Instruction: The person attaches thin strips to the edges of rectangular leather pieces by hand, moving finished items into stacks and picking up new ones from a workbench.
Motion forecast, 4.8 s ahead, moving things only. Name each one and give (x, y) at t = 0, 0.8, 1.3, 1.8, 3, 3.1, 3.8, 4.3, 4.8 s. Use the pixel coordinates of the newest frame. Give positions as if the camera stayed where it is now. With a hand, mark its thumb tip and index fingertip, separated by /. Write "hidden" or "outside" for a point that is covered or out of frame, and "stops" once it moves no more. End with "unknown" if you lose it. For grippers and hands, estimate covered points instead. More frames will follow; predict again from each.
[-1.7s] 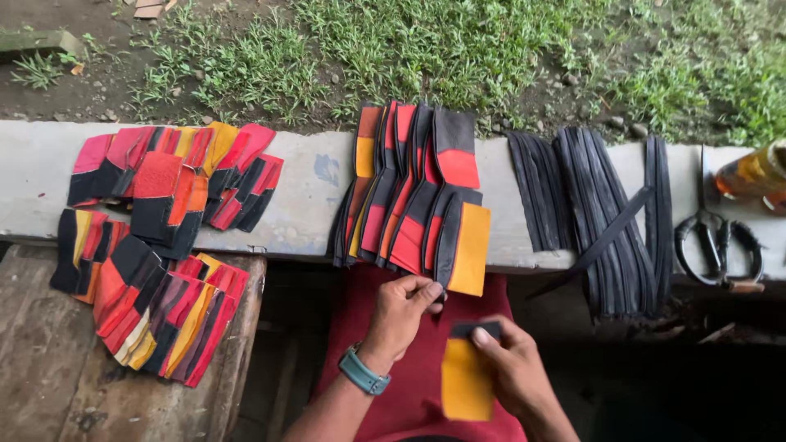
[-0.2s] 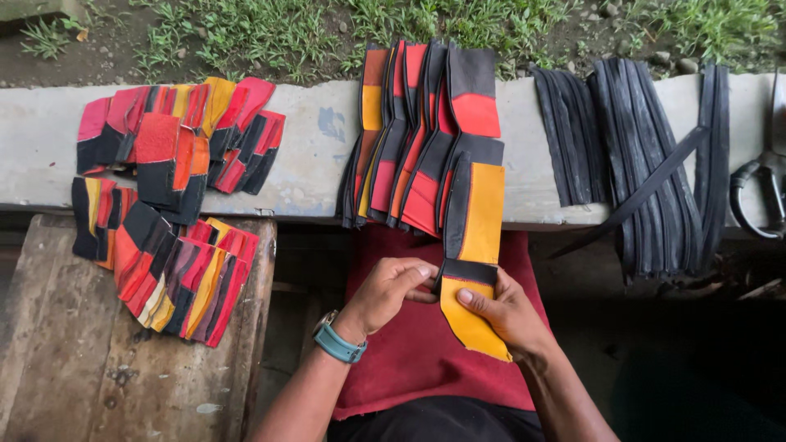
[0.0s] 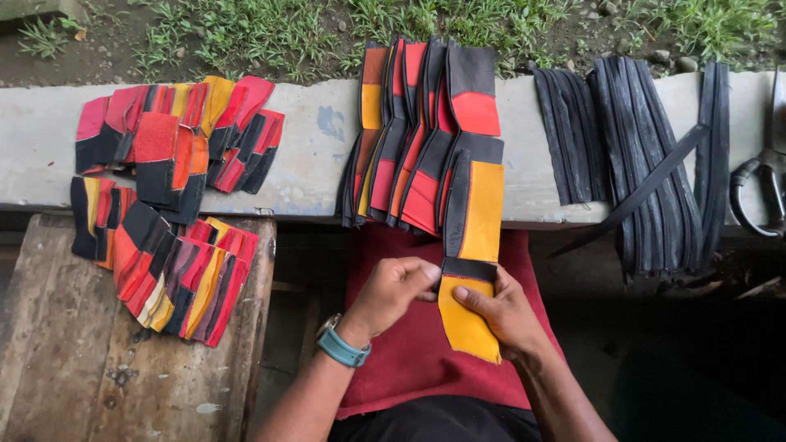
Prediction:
yellow leather piece with black band: (469, 309) (470, 283) (464, 288) (470, 283) (485, 271) (486, 272) (489, 276) (486, 282) (479, 303)
yellow leather piece with zipper strip: (480, 211) (499, 197) (498, 198) (506, 196) (525, 186) (528, 186) (524, 187) (515, 192) (512, 208)
left hand: (432, 270)/(443, 276) (432, 293)/(441, 277) (436, 271)/(434, 277) (424, 319)/(436, 301) (435, 312)/(438, 313) (439, 314)/(442, 315) (450, 310)/(447, 318) (461, 286)/(452, 300) (461, 284)/(462, 287)
right hand: (457, 286)/(458, 265) (459, 289)/(451, 277) (451, 301)/(445, 280) (454, 300)/(450, 287) (464, 297)/(465, 285) (463, 298)/(464, 286) (463, 304)/(468, 280) (467, 314)/(464, 289) (480, 281)/(482, 263)

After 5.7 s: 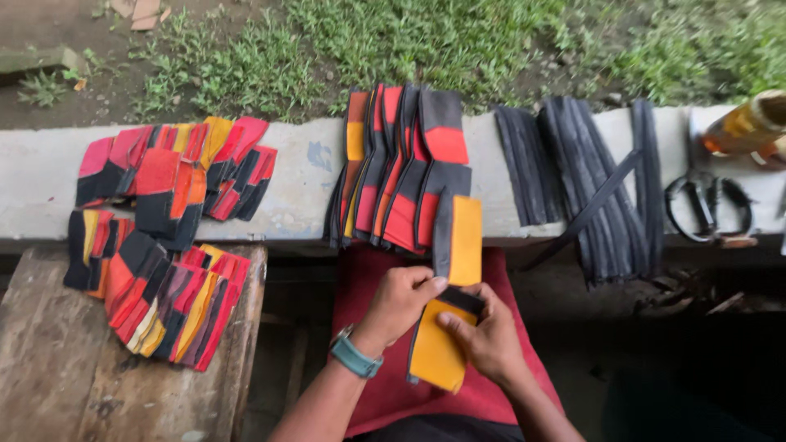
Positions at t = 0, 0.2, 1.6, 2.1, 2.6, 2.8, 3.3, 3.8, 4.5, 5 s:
yellow leather piece with black band: (442, 340) (432, 327) (376, 227) stops
yellow leather piece with zipper strip: (463, 241) (462, 234) (400, 137) stops
thin black zipper strip: (593, 209) (593, 209) (621, 196) (510, 289) (156, 330) (176, 350) (163, 308) (177, 249) (156, 231) (231, 235)
red and black leather piece: hidden hidden hidden hidden hidden (265, 195) (259, 197) (250, 193) (283, 207) (432, 178)
pink and black leather piece: hidden hidden hidden hidden hidden hidden hidden hidden (293, 200) (329, 192)
left hand: (445, 279)/(437, 288) (439, 274)/(429, 284) (476, 224)/(465, 236) (507, 251)/(516, 237) (229, 336)/(231, 327) (211, 345)/(225, 338) (232, 318)/(240, 315) (195, 216)/(205, 219) (193, 230)/(197, 227) (322, 192)/(324, 193)
right hand: (441, 316)/(452, 301) (498, 295)/(479, 265) (604, 212)/(648, 198) (533, 258)/(542, 238) (278, 175)/(269, 163) (289, 188)/(285, 176) (291, 200)/(280, 199) (273, 211)/(257, 204) (323, 203)/(303, 196) (450, 198)/(461, 170)

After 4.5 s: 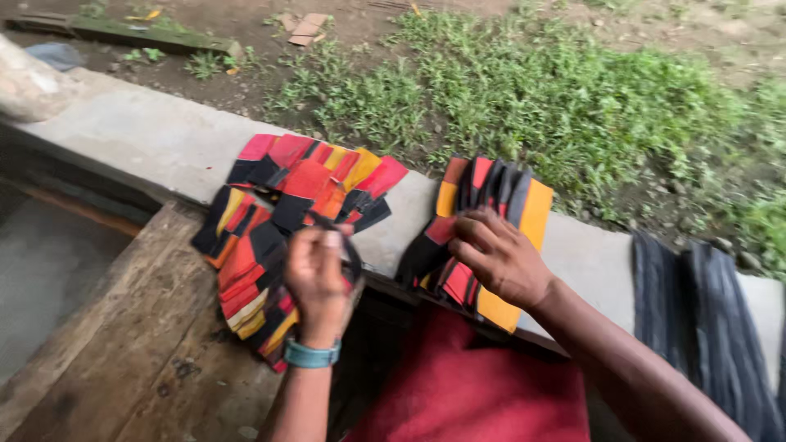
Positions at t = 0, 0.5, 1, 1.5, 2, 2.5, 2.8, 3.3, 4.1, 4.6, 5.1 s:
thin black zipper strip: (349, 249) (424, 278) (521, 315) (561, 362) (544, 388) (580, 372) (600, 363) (599, 369) (594, 380) (579, 401) (576, 411)
red and black leather piece: (427, 249) (588, 269) (579, 408) (594, 414) (597, 412) (592, 417) (632, 421) (632, 419) (639, 402) stops
pink and black leather piece: (432, 243) (463, 246) stops
left hand: (333, 242)/(336, 240) (450, 241)/(449, 241) (517, 328)/(518, 305) (561, 357)/(566, 331) (576, 354)/(572, 343) (599, 349)/(589, 353) (599, 367)/(604, 359) (598, 390)/(607, 375) (591, 404)/(603, 386) (577, 427)/(584, 411) (580, 441)/(585, 405)
right hand: (466, 257)/(454, 246) (601, 295)/(627, 273) (592, 375)/(596, 336) (593, 358)/(620, 321) (586, 358)/(620, 324) (591, 412)/(585, 344) (628, 406)/(591, 359) (623, 402)/(588, 370) (618, 407)/(597, 377) (613, 402)/(610, 380) (614, 398)/(619, 378)

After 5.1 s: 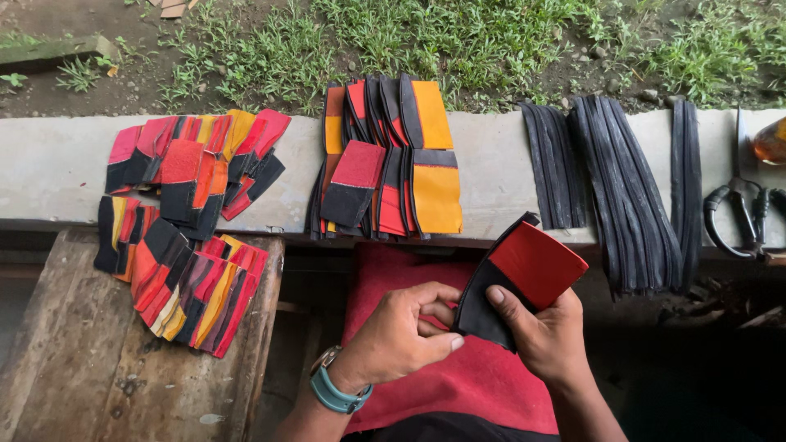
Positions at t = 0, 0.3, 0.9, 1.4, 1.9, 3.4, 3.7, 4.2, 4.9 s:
thin black zipper strip: (459, 313) (449, 314) (430, 315) hidden hidden (451, 278) (450, 271) (449, 268) (443, 257)
red and black leather piece: (517, 286) (498, 291) (479, 285) (428, 318) (289, 306) (477, 233) (476, 234) (481, 223) (477, 214)
pink and black leather piece: (352, 183) (352, 183) (352, 183) (352, 183) (343, 215) (470, 330) (470, 331) (472, 315) (464, 300)
left hand: (456, 340)/(466, 306) (460, 312)/(461, 294) (454, 273)/(448, 274) (421, 278)/(418, 274) (284, 336)/(286, 341) (447, 282)/(454, 279) (453, 277)/(448, 282) (431, 272)/(449, 284) (426, 308)/(437, 301)
right hand: (495, 291)/(501, 271) (483, 294)/(500, 256) (464, 299)/(479, 260) (453, 270)/(450, 260) (311, 202)/(339, 186) (470, 291)/(476, 294) (470, 291)/(474, 293) (462, 296)/(458, 277) (456, 308)/(455, 291)

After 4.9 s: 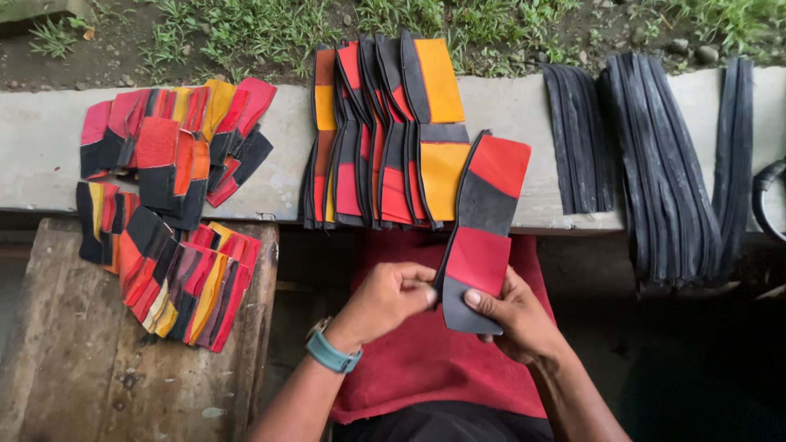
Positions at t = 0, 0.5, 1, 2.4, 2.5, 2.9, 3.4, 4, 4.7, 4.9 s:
thin black zipper strip: (452, 233) (454, 232) (459, 230) (463, 235) (462, 239) (442, 254) (460, 149) stops
red and black leather piece: (493, 185) (495, 185) (498, 185) (499, 196) (496, 203) (494, 208) (485, 111) stops
pink and black leather piece: (475, 280) (473, 280) (473, 281) (475, 288) (475, 292) (466, 291) (492, 193) stops
black zipper strip: hidden hidden hidden hidden hidden hidden (761, 137) (777, 166) (762, 111) (778, 136)
black zipper length: (734, 160) (734, 160) (734, 160) (734, 160) (734, 160) (734, 160) (761, 168) outside (769, 161) outside
left hand: (434, 292)/(445, 283) (434, 320)/(444, 294) (436, 335)/(441, 291) (457, 270)/(438, 279) (460, 266)/(439, 277) (458, 229)/(460, 237) (469, 159)/(443, 176) (779, 61)/outside (743, 68)/(739, 54) (743, 78)/(735, 66)
right hand: (467, 292)/(465, 270) (466, 291)/(469, 264) (462, 291)/(469, 262) (463, 309)/(467, 271) (460, 313)/(465, 272) (457, 315)/(464, 254) outside (763, 68)/(779, 56) (754, 68)/(755, 58) (752, 82)/(770, 60)

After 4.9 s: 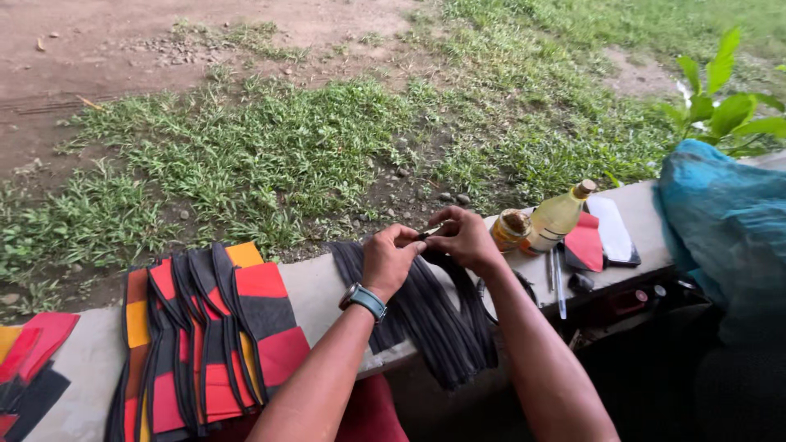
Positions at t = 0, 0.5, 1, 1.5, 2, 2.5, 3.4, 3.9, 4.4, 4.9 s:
black zipper strip: (454, 273) (435, 267) (218, 366) outside (302, 396) outside outside outside outside outside
black zipper half: hidden hidden hidden hidden hidden (367, 323) (414, 338) hidden hidden hidden
black zipper length: (469, 295) (460, 282) (450, 277) (454, 285) (461, 293) (461, 293) (461, 293) hidden hidden hidden
crimson and black leather piece: (34, 350) (34, 350) (34, 350) (34, 350) (34, 350) (34, 350) (34, 350) (34, 350) (54, 381) (8, 364)
left hand: (422, 245)/(416, 238) (398, 234)/(397, 232) (57, 416)/(32, 398) outside (291, 402)/(283, 396) outside outside outside outside outside
right hand: (431, 243)/(434, 230) (433, 231)/(435, 224) (433, 243)/(431, 241) (444, 229)/(435, 227) (322, 402)/(316, 383) (404, 278)/(408, 267) outside outside (75, 377)/(58, 368) (56, 372)/(30, 348)

